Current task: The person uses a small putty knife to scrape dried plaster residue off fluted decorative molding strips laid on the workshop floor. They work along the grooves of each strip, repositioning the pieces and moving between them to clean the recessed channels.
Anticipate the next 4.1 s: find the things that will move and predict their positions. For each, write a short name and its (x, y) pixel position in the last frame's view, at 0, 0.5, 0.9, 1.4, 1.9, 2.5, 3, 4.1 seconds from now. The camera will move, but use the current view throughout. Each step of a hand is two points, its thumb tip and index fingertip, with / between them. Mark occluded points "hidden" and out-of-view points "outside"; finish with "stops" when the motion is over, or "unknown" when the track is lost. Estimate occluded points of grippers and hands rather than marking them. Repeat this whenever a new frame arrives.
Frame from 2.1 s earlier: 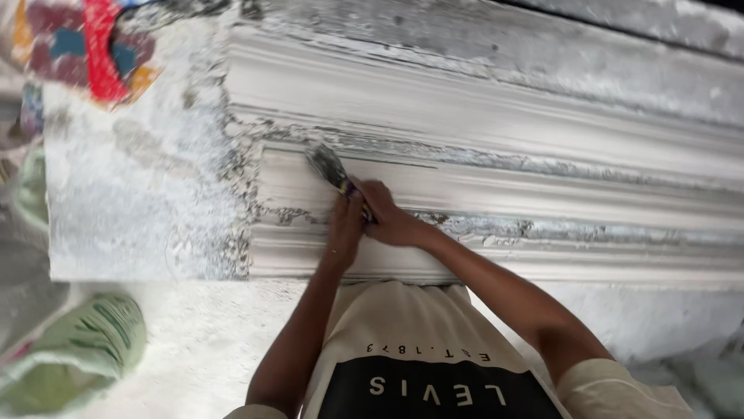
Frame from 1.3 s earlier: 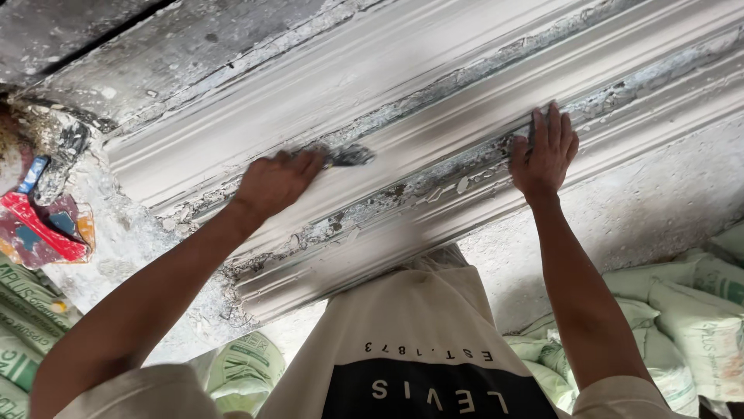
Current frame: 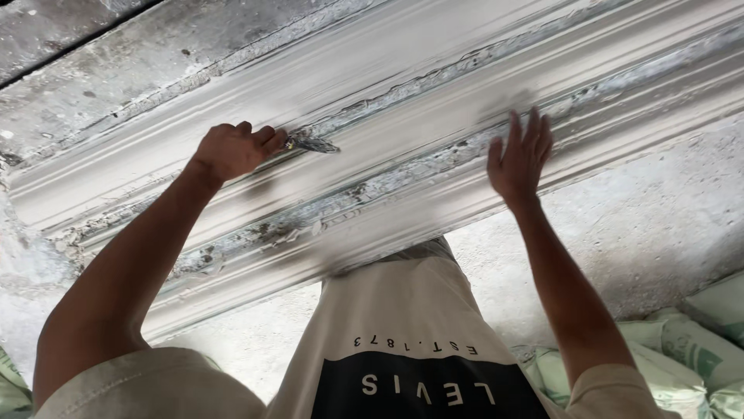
small putty knife with purple handle: (298, 141) (302, 151) (294, 155) (310, 148) (355, 132) (444, 93) (498, 60) outside
left hand: (264, 151)/(279, 133) (270, 169)/(289, 143) (271, 165)/(293, 146) (280, 160)/(306, 139) (322, 148)/(344, 127) (415, 105)/(436, 86) (470, 66)/(490, 49) outside
right hand: (497, 135)/(515, 110) (505, 126)/(521, 94) (509, 127)/(526, 93) (511, 127)/(527, 96) (509, 126)/(528, 98) (499, 128)/(520, 104) (516, 141)/(528, 108) (672, 58)/(702, 21)

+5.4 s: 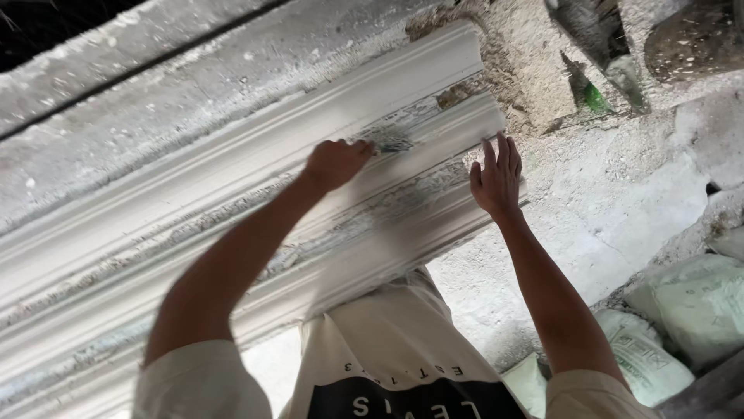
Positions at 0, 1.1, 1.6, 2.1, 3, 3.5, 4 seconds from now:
small putty knife with purple handle: (381, 147) (565, 75) (368, 253) (285, 316) outside outside outside
left hand: (358, 160)/(368, 144) (528, 91)/(541, 72) (368, 266)/(359, 252) (292, 335)/(272, 319) outside outside outside
right hand: (476, 165)/(486, 140) (469, 170)/(479, 143) (472, 159)/(480, 130) (356, 216)/(351, 197) outside/(174, 415) outside/(28, 415) outside

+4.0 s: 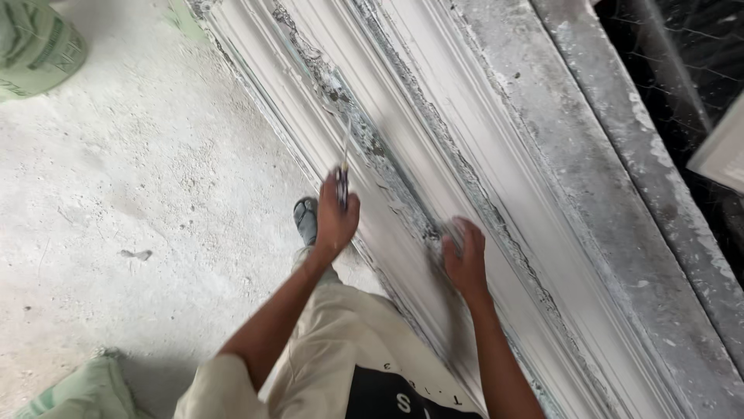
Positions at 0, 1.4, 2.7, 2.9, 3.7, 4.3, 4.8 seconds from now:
small putty knife with purple handle: (344, 169) (330, 61) (344, 100) (384, 163) (301, 33) (317, 58) (315, 53)
left hand: (351, 196)/(338, 171) (339, 71)/(315, 53) (359, 114)/(333, 98) (373, 188)/(370, 183) (266, 27)/(290, 33) (287, 48)/(301, 53) (294, 57)/(309, 62)
right hand: (448, 238)/(457, 220) (414, 196)/(432, 172) (410, 195)/(431, 169) (409, 189)/(430, 164) (394, 242)/(420, 247) stops

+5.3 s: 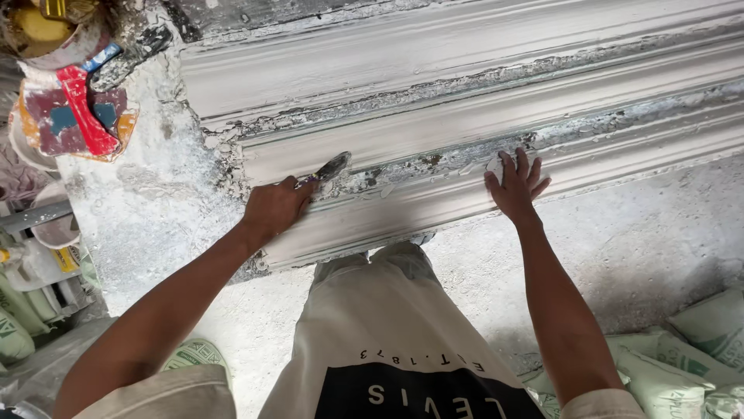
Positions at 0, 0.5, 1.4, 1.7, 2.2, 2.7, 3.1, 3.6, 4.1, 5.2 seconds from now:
small putty knife with purple handle: (322, 175) (331, 172) (343, 170) (413, 153) (447, 145) (404, 146) (410, 150) (434, 147) (463, 143) (516, 134)
left hand: (308, 200)/(312, 185) (316, 197)/(320, 185) (335, 193)/(345, 179) (396, 173)/(402, 161) (427, 173)/(434, 163) (394, 174)/(398, 159) (414, 182)/(408, 162) (428, 182)/(428, 158) (459, 173)/(460, 158) (504, 158)/(509, 150)
right hand: (482, 173)/(499, 149) (482, 172)/(499, 149) (480, 175)/(497, 151) (481, 174)/(497, 150) (477, 177)/(492, 156) (548, 167)/(556, 148) (588, 124)/(604, 101) (587, 127)/(608, 100) (587, 130)/(608, 103) (588, 131)/(608, 107)

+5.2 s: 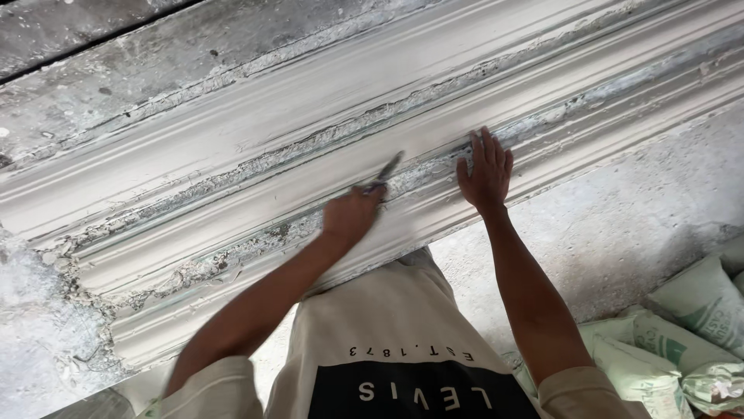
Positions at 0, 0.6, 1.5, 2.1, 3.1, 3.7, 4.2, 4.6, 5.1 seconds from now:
small putty knife with purple handle: (384, 175) (454, 142) (462, 134) (479, 129) (476, 123) (548, 100) (608, 76) (635, 62) (585, 84)
left hand: (374, 202)/(381, 191) (447, 170)/(447, 158) (456, 157)/(454, 149) (481, 157)/(474, 152) (467, 151)/(478, 138) (543, 124)/(541, 113) (597, 101)/(600, 90) (625, 89)/(622, 83) (590, 105)/(583, 100)
right hand: (460, 157)/(474, 130) (472, 156)/(494, 131) (580, 102)/(595, 78) (583, 100)/(600, 72) (674, 69)/(701, 41) (686, 57)/(702, 29) (691, 56)/(706, 30) (678, 62)/(699, 38) outside

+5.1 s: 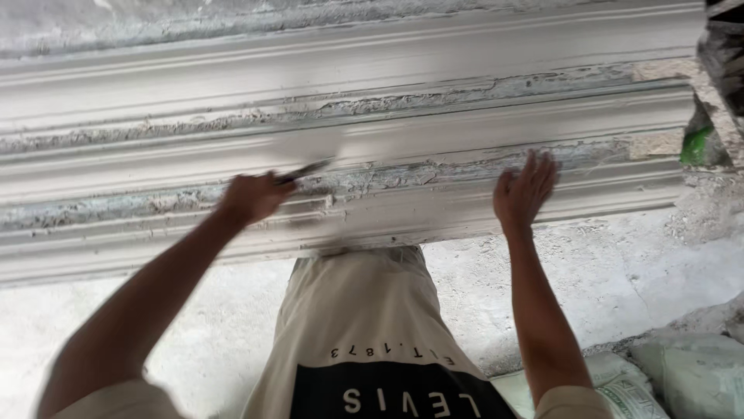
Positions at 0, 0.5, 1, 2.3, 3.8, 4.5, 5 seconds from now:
small putty knife with purple handle: (299, 173) (335, 180) (433, 168) (279, 321) outside outside outside
left hand: (292, 196)/(298, 189) (326, 201)/(337, 191) (416, 190)/(428, 180) (288, 324)/(272, 322) outside outside outside
right hand: (508, 167)/(534, 148) (511, 171)/(529, 153) (509, 173)/(528, 155) (331, 254)/(336, 251) outside outside outside

